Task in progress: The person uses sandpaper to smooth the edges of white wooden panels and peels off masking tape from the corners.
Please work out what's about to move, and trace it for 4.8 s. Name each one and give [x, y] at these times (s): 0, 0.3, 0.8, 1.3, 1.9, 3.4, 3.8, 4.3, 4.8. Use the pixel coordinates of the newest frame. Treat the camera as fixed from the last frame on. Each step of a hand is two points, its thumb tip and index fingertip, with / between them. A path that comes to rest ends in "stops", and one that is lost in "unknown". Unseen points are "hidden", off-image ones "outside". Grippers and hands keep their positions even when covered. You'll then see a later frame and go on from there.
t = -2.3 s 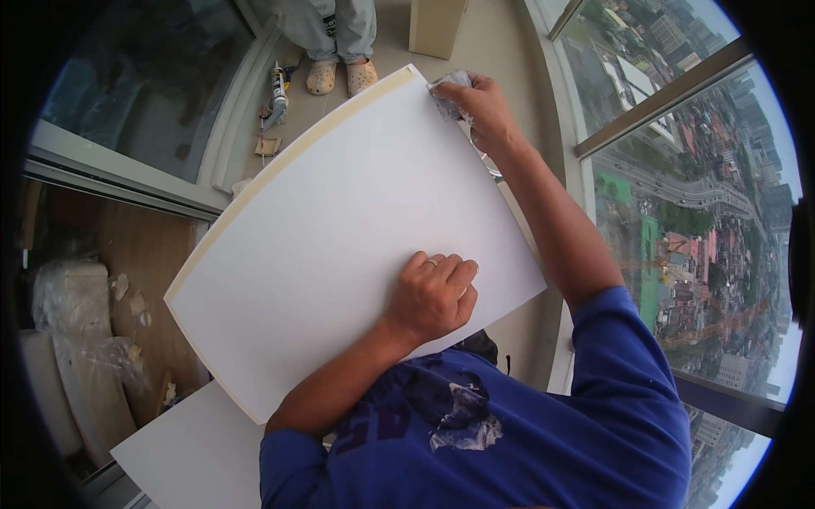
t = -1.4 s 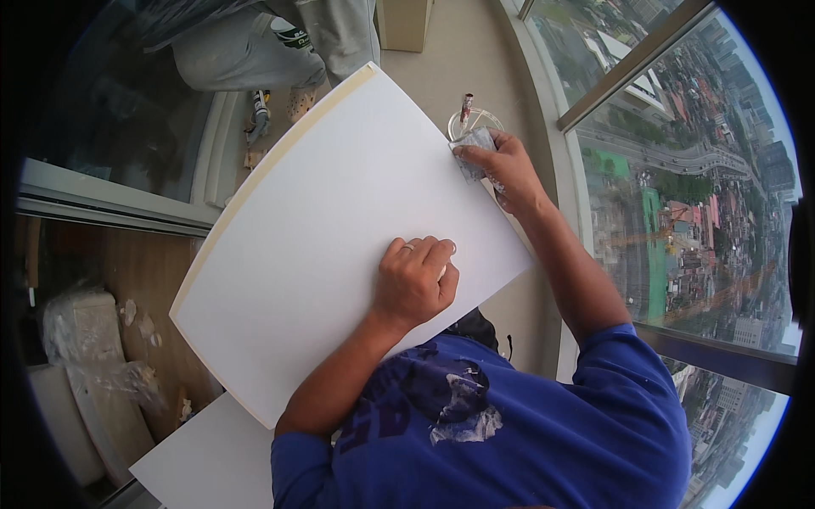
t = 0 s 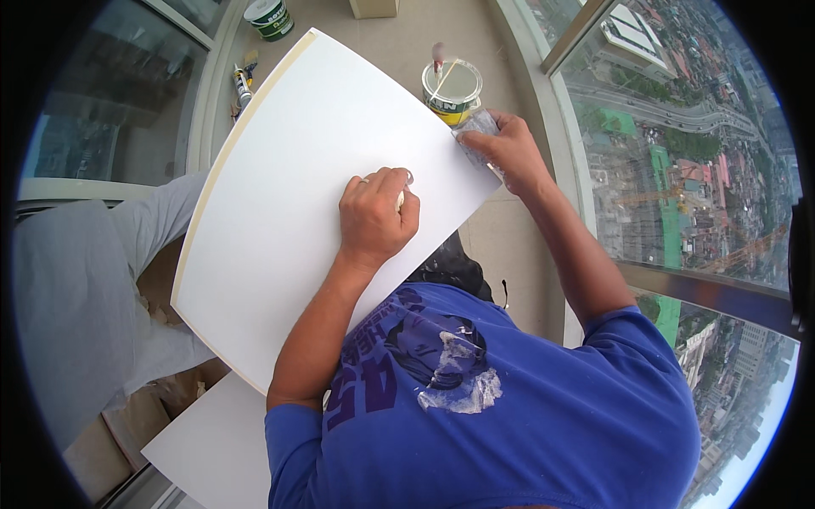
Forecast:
white wooden panel with taped edge: [325, 204] [322, 203] [322, 199] [319, 205] [311, 224] [274, 267] [285, 260] [287, 271] [292, 272]
gray folded sandpaper: [478, 135] [453, 110] [451, 105] [508, 166] [321, 51] [435, 121] [518, 193] [283, 86] [214, 158]
crumpled masking tape wad: [400, 200] [403, 201] [405, 202] [403, 202] [403, 191] [380, 182] [350, 171] [320, 191] [271, 324]
left hand: [402, 190]/[405, 183] [403, 189]/[406, 184] [404, 190]/[407, 183] [403, 191]/[406, 185] [402, 186]/[401, 180] [385, 183]/[383, 176] [358, 169]/[363, 166] [335, 173]/[340, 181] [269, 311]/[266, 317]
right hand: [463, 136]/[463, 134] [441, 112]/[441, 112] [436, 109]/[439, 109] [506, 175]/[505, 162] [327, 63]/[322, 60] [436, 132]/[419, 111] [525, 209]/[513, 189] [289, 77]/[273, 84] [212, 159]/[211, 148]

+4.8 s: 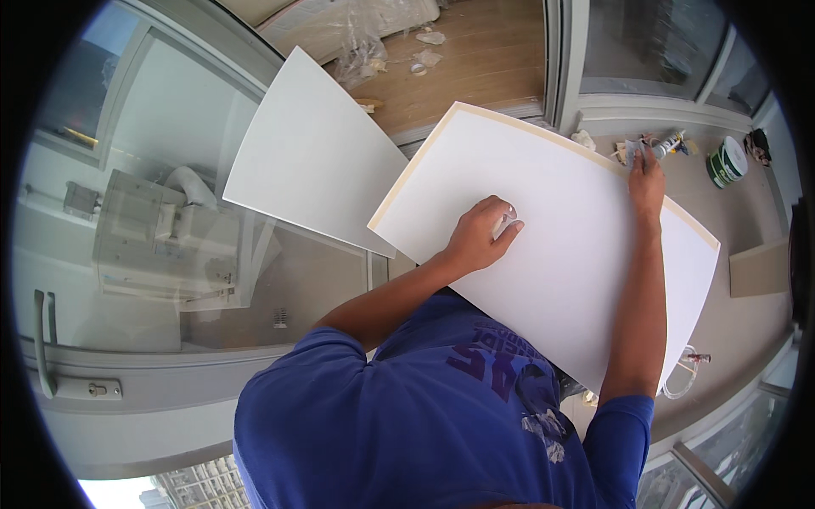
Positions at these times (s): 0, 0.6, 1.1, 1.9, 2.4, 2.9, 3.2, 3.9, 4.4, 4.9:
white wooden panel with taped edge: [548, 242] [539, 216] [517, 204] [519, 210] [506, 179] [548, 215] [551, 218] [550, 220] [548, 231] [560, 237]
gray folded sandpaper: [635, 151] [608, 145] [596, 149] [634, 160] [642, 167] [650, 174] [650, 172] [650, 172] [655, 178] [665, 185]
crumpled masking tape wad: [504, 224] hidden hidden hidden hidden [249, 259] [341, 240] hidden hidden hidden
left hand: [518, 224]/[511, 218] [475, 196]/[476, 187] [477, 196]/[483, 184] [479, 186]/[479, 174] [222, 202]/[167, 208] [267, 230]/[246, 232] [347, 223]/[347, 224] [372, 226]/[371, 224] [374, 221]/[374, 223] [382, 219]/[383, 220]
right hand: [637, 152]/[642, 146] [610, 146]/[610, 142] [601, 148]/[601, 150] [636, 160]/[639, 155] [640, 163]/[645, 160] [648, 173]/[656, 167] [649, 173]/[655, 170] [648, 174]/[655, 171] [654, 180]/[660, 178] [663, 189]/[672, 185]

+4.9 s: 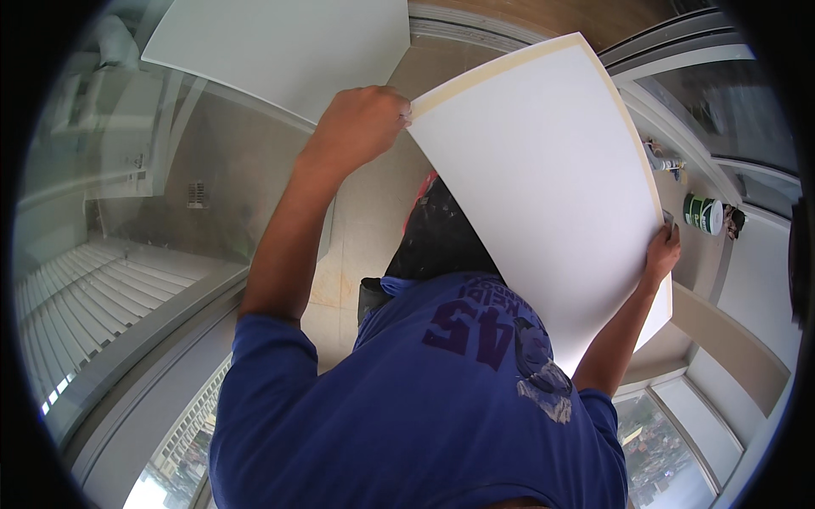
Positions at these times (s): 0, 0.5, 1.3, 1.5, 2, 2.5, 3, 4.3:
white wooden panel with taped edge: [550, 191] [551, 187] [545, 182] [544, 183] [546, 183] [539, 176] [535, 174] [532, 175]
gray folded sandpaper: [669, 220] [669, 218] [666, 213] [667, 214] [665, 210] [659, 197] stops
beige masking tape strip: [492, 69] [491, 66] [483, 66] [482, 67] [490, 58] [518, 32] [523, 42] [511, 45]
left hand: [396, 116]/[396, 115] [396, 107]/[396, 107] [391, 117]/[390, 114] [393, 121]/[393, 118] [395, 99]/[396, 95] [478, 0]/outside [384, 15]/[394, 8] [433, 43]/[432, 42]
right hand: [667, 224]/[672, 223] [667, 221]/[672, 221] [665, 217]/[670, 217] [665, 216]/[670, 216] [665, 213]/[668, 212] [660, 202]/[663, 197] stops

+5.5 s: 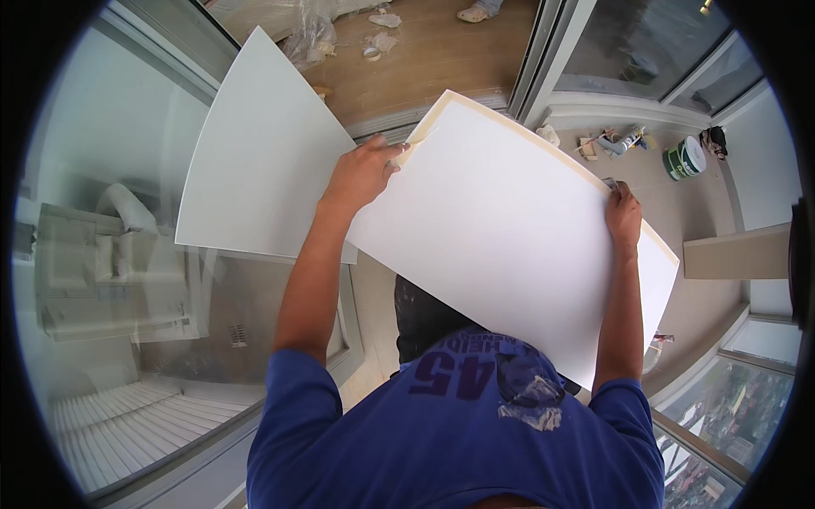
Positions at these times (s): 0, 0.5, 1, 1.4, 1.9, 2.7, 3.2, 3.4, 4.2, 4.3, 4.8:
white wooden panel with taped edge: [509, 235] [510, 239] [505, 237] [505, 236] [512, 235] [513, 231] [515, 229] [515, 228] [536, 246] [536, 250] [529, 241]
gray folded sandpaper: [611, 185] [609, 185] [607, 184] [605, 183] [618, 186] [608, 207] [596, 208] [596, 211] [591, 203] [590, 202] [599, 205]
crumpled masking tape wad: [399, 158] [401, 157] [402, 117] outside [295, 144] [323, 251] [342, 240] [347, 237] [348, 131] [396, 88] hidden
beige masking tape strip: [424, 127] [425, 124] [427, 118] [433, 39] [293, 223] [350, 269] hidden hidden hidden hidden hidden
left hand: [392, 167]/[402, 149] [391, 162]/[397, 153] [392, 115]/[392, 114] outside [279, 122]/[295, 114] [330, 237]/[325, 232] [347, 235]/[344, 232] [357, 232]/[353, 226] [356, 106]/[347, 116] [410, 72]/[398, 68] [433, 109]/[428, 95]
right hand: [617, 190]/[616, 184] [616, 192]/[616, 185] [614, 190]/[614, 186] [613, 190]/[612, 185] [622, 194]/[622, 180] [611, 216]/[608, 197] [602, 224]/[599, 204] [600, 223]/[598, 204] [593, 218]/[593, 202] [594, 217]/[594, 202] [602, 218]/[602, 199]

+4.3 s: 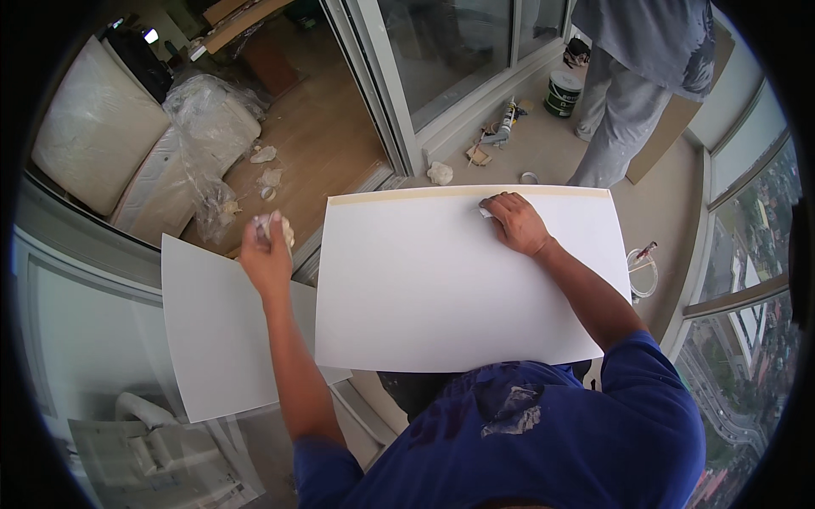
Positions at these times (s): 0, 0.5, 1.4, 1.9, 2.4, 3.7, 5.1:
white wooden panel with taped edge: [469, 280] [459, 277] [432, 284] [430, 287] [415, 284] [403, 294] [400, 299]
gray folded sandpaper: [486, 209] [495, 206] [334, 223] [338, 209] [329, 253] [345, 350] [400, 329]
left hand: [281, 215]/[274, 215] [318, 229]/[310, 219] [325, 347]/[324, 336] [327, 346]/[326, 336] [327, 353]/[327, 342] [341, 364]/[333, 350] [363, 377]/[352, 356]
right hand: [499, 218]/[489, 207] [505, 213]/[493, 200] [341, 233]/[330, 224] [343, 221]/[333, 214] [341, 262]/[326, 257] [359, 356]/[336, 355] [396, 315]/[392, 316]

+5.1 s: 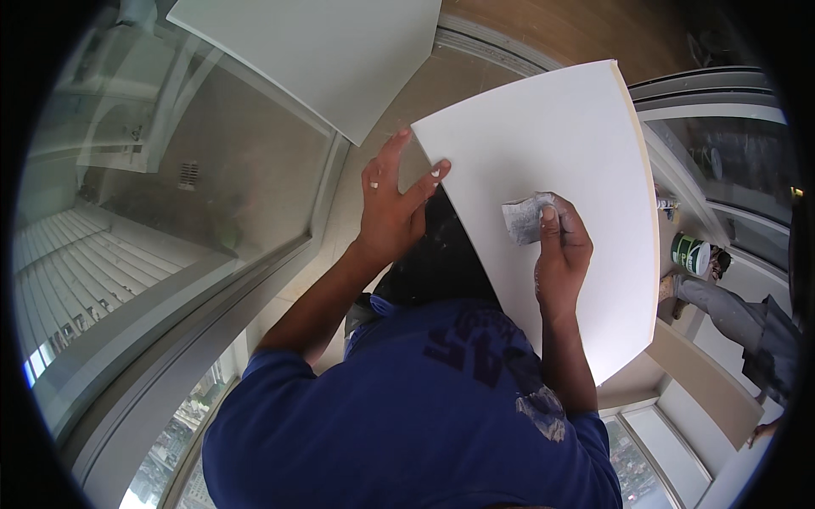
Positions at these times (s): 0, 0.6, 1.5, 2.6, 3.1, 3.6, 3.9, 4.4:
gray folded sandpaper: [526, 219] [483, 218] [454, 163] [452, 147] [448, 136] [445, 129] [442, 122] [441, 113]
left hand: [416, 188]/[447, 165] [447, 223]/[458, 186] [425, 182]/[454, 174] [436, 176]/[456, 168] [434, 170]/[461, 165] [430, 166]/[458, 158] [419, 147]/[443, 134] [432, 119]/[441, 105]
right hand: [545, 210]/[534, 200] [499, 198]/[501, 171] [620, 147]/[623, 137] stops

